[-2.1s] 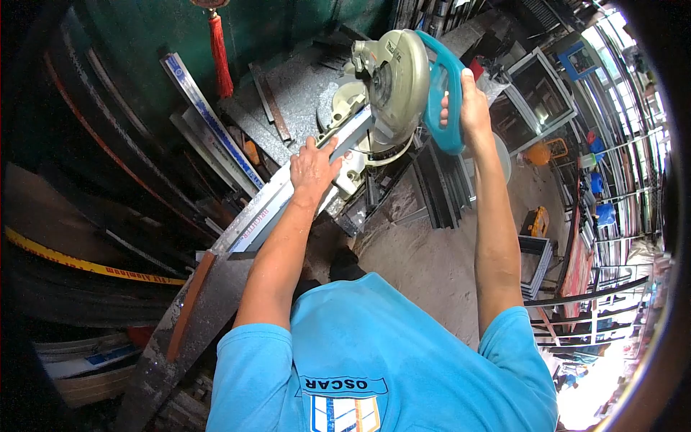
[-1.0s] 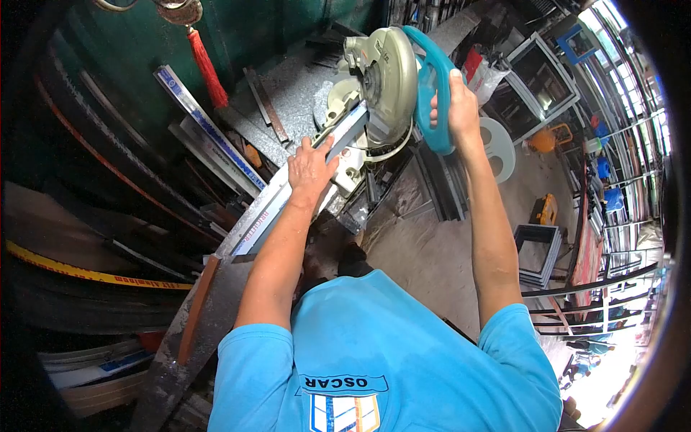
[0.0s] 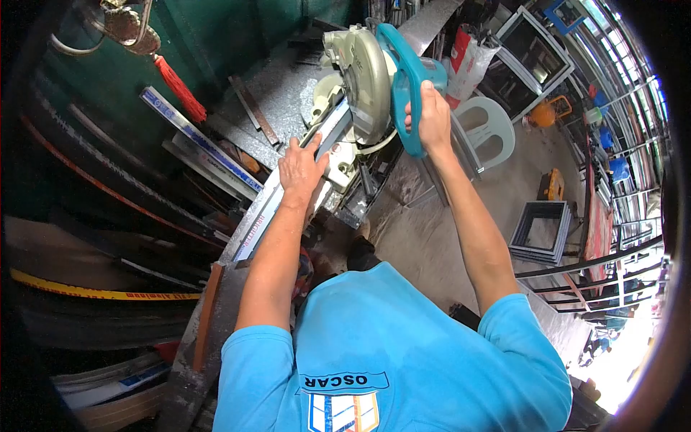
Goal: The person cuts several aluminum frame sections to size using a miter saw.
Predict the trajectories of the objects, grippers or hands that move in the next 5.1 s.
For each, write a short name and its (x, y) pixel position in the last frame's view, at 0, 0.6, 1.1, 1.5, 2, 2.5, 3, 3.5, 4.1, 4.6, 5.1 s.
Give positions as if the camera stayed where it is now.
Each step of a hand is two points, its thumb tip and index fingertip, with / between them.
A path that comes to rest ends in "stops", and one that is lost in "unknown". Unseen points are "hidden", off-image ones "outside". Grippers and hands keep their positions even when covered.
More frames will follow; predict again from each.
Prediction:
miter saw with teal handle: (382, 86) (379, 88) (385, 40) (376, 20) (384, 20) stops
gray aluminum frame section: (288, 181) (287, 180) (294, 171) (302, 164) (300, 190) (321, 203) (372, 222) (439, 183) (481, 152) (472, 142) (462, 140)
left hand: (324, 156)/(318, 135) (326, 155)/(318, 134) (327, 156)/(318, 134) (330, 156)/(319, 134) (308, 175)/(304, 160) (323, 197)/(324, 190) (373, 214)/(380, 217) (450, 164)/(451, 176) (402, 210)/(400, 216) (345, 280)/(341, 286) (379, 271)/(375, 282)
right hand: (429, 81)/(412, 103) (423, 99)/(409, 115) outside/(411, 10) outside outside (466, 134)/(460, 138) (387, 241)/(379, 232) (421, 219)/(414, 208) (473, 165)/(483, 160) (473, 153)/(480, 146) (463, 146)/(466, 142)

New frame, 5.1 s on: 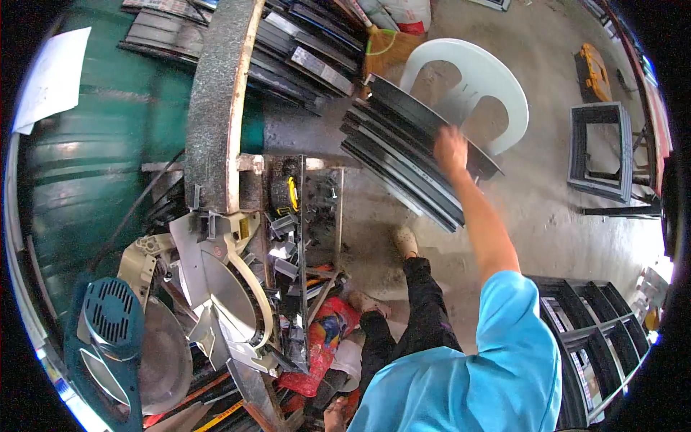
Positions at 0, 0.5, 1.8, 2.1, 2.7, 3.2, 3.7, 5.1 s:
gray aluminum frame section: hidden (416, 150) outside (268, 412) (245, 378) (240, 371) (236, 360) (238, 362)
brown wooden strip: (262, 417) (262, 417) (257, 422) (243, 423) (233, 387) (232, 380) (222, 355) (227, 359)
left hand: (338, 400)/(345, 397) (340, 393)/(346, 392) (261, 417)/(249, 416) (248, 423)/(236, 419) (237, 383)/(228, 376) (229, 378)/(224, 368) (244, 370)/(229, 359) (240, 365)/(224, 353)
right hand: (438, 146)/(441, 132) (437, 176)/(438, 170) outside/(243, 425) (266, 421)/(265, 399) (234, 376)/(248, 369) (230, 372)/(248, 365) (235, 370)/(252, 369) (313, 362)/(317, 350)

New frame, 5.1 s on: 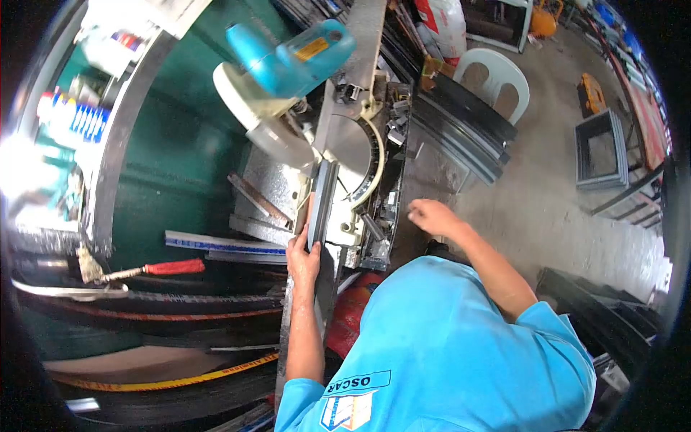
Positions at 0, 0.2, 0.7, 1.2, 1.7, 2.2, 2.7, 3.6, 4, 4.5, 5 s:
miter saw with teal handle: (279, 92) (279, 92) (279, 92) (279, 92) (279, 92) (279, 92) (279, 92) (279, 92) (262, 97) (276, 107) (287, 136)
gray aluminum frame section: (315, 240) (315, 234) (313, 240) (316, 229) (317, 221) (317, 224) (317, 223) (319, 230) (311, 240) (312, 251) (314, 253)
brown wooden strip: (306, 232) (304, 238) (300, 254) (304, 240) (308, 219) (308, 224) (308, 221) (299, 259) (300, 251) (304, 258) (307, 257)
left hand: (317, 244)/(304, 225) (318, 242)/(305, 223) (318, 238)/(306, 222) (319, 235)/(307, 217) (320, 233)/(308, 217) (320, 236)/(308, 221) (320, 234)/(308, 218) stops
right hand: (412, 217)/(413, 210) (371, 229)/(369, 218) (334, 218)/(332, 190) (330, 213)/(332, 180) (330, 211)/(334, 181) (332, 213)/(333, 183) (331, 213)/(333, 183) (342, 194)/(338, 176) (215, 5)/(238, 25) (233, 37)/(246, 63) (266, 64)/(294, 93)

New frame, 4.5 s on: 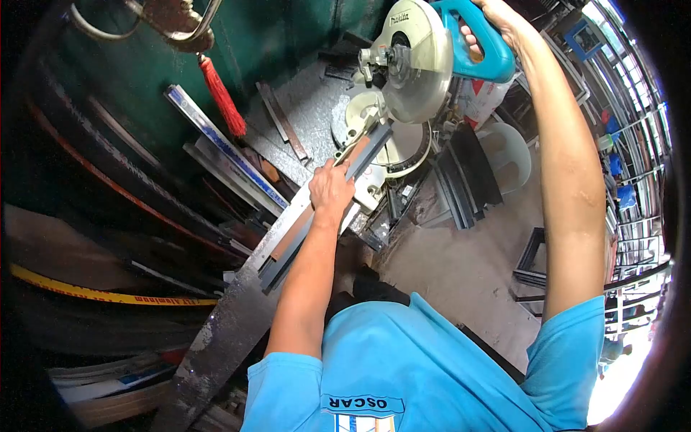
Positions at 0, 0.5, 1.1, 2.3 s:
miter saw with teal handle: (434, 56) (429, 81) (423, 98) (420, 111)
gray aluminum frame section: (333, 197) (330, 201) (327, 206) (324, 209)
right hand: outside/(458, 16) (480, 33)/(462, 62) (483, 65)/(462, 96) (480, 93)/(456, 114)

